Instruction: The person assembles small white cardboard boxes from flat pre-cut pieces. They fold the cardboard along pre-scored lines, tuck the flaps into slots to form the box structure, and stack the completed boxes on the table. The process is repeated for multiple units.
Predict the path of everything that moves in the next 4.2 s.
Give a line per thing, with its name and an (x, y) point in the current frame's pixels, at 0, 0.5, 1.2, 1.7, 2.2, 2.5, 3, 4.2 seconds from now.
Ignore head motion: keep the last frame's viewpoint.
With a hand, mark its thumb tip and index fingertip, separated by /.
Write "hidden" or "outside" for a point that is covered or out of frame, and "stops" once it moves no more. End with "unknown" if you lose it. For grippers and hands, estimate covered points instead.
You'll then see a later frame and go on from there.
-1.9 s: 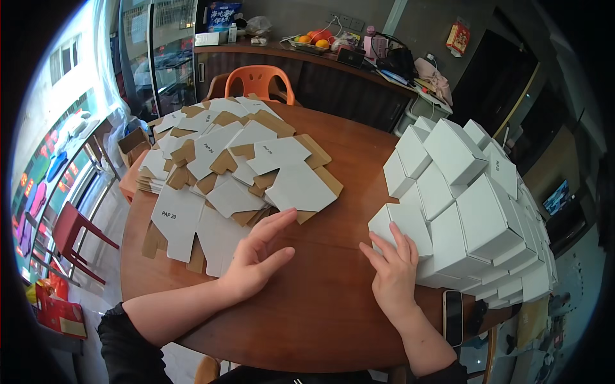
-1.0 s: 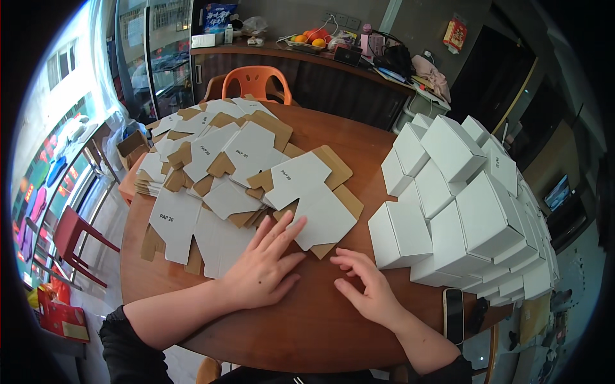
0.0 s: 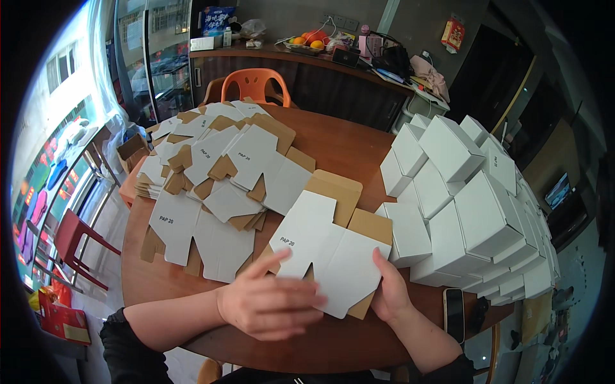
white cardboard box blank: (329, 250) (318, 274) (319, 280) (323, 277) (308, 294) (308, 296) (303, 314) (314, 321)
left hand: (298, 324)/(312, 313) (274, 241)/(257, 193) (278, 250)/(275, 204) (280, 259)/(278, 202) (290, 258)/(279, 205) (290, 259)/(280, 208) (299, 288)/(306, 231) (315, 299)/(321, 244)
right hand: (378, 248)/(354, 246) (378, 251)/(350, 255) (379, 252)/(358, 266) (387, 244)/(358, 256) (375, 248)/(349, 256) (371, 252)/(347, 257) (386, 242)/(349, 267) (356, 258)/(334, 264)

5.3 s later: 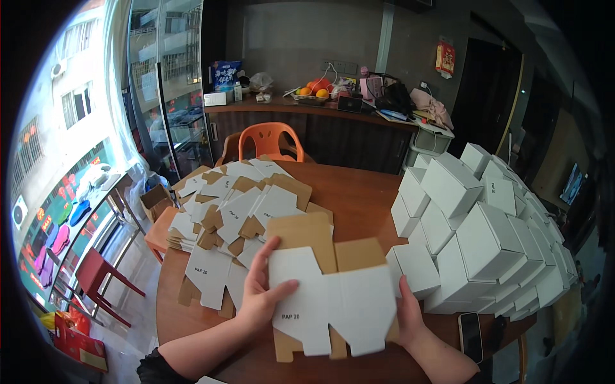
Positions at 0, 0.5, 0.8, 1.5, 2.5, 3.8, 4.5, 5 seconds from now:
white cardboard box blank: (329, 293) (332, 309) (329, 297) (338, 274) (336, 274) (337, 295) (341, 302) (338, 302)
left hand: (300, 288)/(285, 243) (308, 297)/(297, 248) (301, 285)/(291, 248) (303, 289)/(293, 254) (306, 301)/(283, 255) (310, 323)/(321, 299) (303, 319)/(320, 309) (301, 319)/(314, 310)
right hand: (403, 275)/(362, 290) (385, 288)/(365, 291) (380, 292)/(363, 299) (377, 297)/(369, 292) (380, 293)/(385, 270) (396, 323)/(395, 273) (378, 301)/(374, 287) (376, 300)/(368, 290)

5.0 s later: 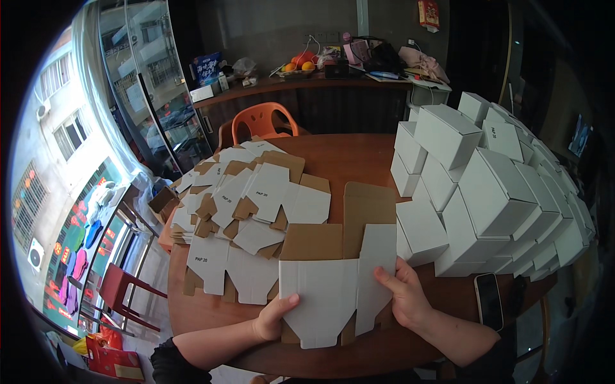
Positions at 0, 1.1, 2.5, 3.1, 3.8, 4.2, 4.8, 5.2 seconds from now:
white cardboard box blank: (338, 274) (335, 288) (341, 300) (337, 298) (335, 300) (334, 306) (335, 304) (340, 307)
left hand: (298, 296)/(317, 284) (297, 307)/(297, 238) (303, 306)/(325, 272) (297, 303)/(320, 261) (296, 305)/(305, 274) (295, 316)/(302, 278) (295, 303)/(296, 255) (301, 291)/(313, 275)
right hand: (378, 268)/(371, 257) (400, 297)/(385, 236) (371, 315)/(359, 267) (371, 312)/(357, 262) (365, 322)/(354, 272) (363, 334)/(355, 280) (373, 307)/(379, 249) (373, 288)/(365, 268)

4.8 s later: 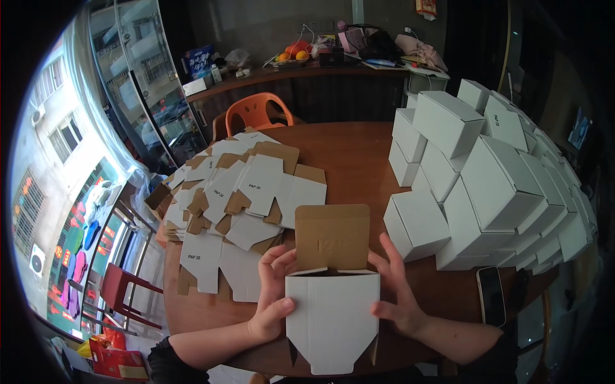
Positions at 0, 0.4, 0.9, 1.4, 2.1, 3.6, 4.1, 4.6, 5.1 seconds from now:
white cardboard box blank: (332, 301) (338, 304) (341, 314) (341, 317) (341, 322) (339, 325) (340, 325) (353, 323) (353, 314)
left hand: (289, 301)/(290, 250) (296, 288)/(310, 270) (302, 293)/(320, 274) (305, 290)/(318, 279) (311, 305)/(316, 281) (309, 300)/(321, 288) (310, 299)/(317, 277) (324, 337)/(317, 263) (323, 355)/(304, 251)
right hand: (372, 305)/(378, 242) (372, 284)/(363, 263) (369, 293)/(361, 265) (368, 290)/(363, 276) (367, 297)/(357, 286) (366, 293)/(353, 286) (362, 300)/(354, 287) (377, 316)/(374, 292) (391, 295)/(385, 275)

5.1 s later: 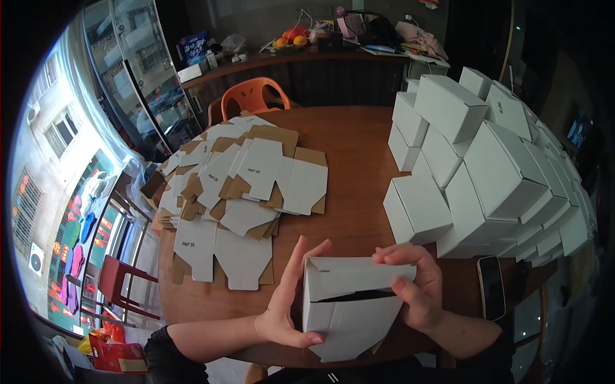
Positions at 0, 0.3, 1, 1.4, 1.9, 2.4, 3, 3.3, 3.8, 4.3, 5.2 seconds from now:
white cardboard box blank: (353, 302) (351, 302) (347, 303) (343, 302) (340, 301) (341, 303) (322, 288) (320, 279) (339, 287) (332, 303) (341, 298)
left hand: (322, 346)/(301, 237) (323, 350)/(300, 237) (314, 333)/(310, 246) (308, 322)/(302, 246) (308, 316)/(308, 258) (311, 317)/(313, 282) (287, 271)/(296, 241) (270, 255)/(290, 224) (290, 319)/(294, 227) (279, 277)/(312, 229) (314, 288)/(321, 248)
right hand: (392, 283)/(386, 261) (389, 284)/(385, 270) (383, 291)/(375, 282) (373, 291)/(362, 274) (376, 288)/(360, 274) (380, 289)/(358, 289) (376, 304)/(366, 238) (355, 336)/(365, 238) (398, 291)/(382, 220) (384, 283)/(364, 242) (365, 304)/(360, 270)

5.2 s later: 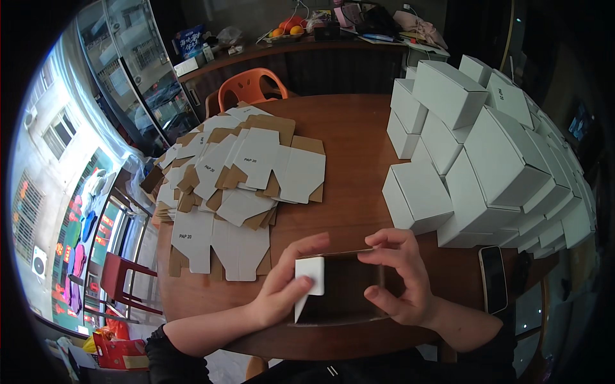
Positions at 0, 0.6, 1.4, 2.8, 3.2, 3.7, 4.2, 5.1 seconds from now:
white cardboard box blank: (339, 288) (338, 285) (340, 268) stops
left hand: (312, 278)/(319, 237) (315, 280)/(317, 236) (317, 286)/(318, 238) (304, 279)/(312, 247) (305, 272)/(303, 229) (304, 273)/(313, 238) (311, 295)/(322, 264) (279, 255)/(268, 248)
right hand: (364, 294)/(358, 259) (359, 292)/(352, 250) (370, 256)/(373, 212) (369, 265)/(375, 226) (364, 263)/(366, 211) (365, 261)/(354, 225) (372, 274)/(344, 263) (388, 246)/(391, 220)

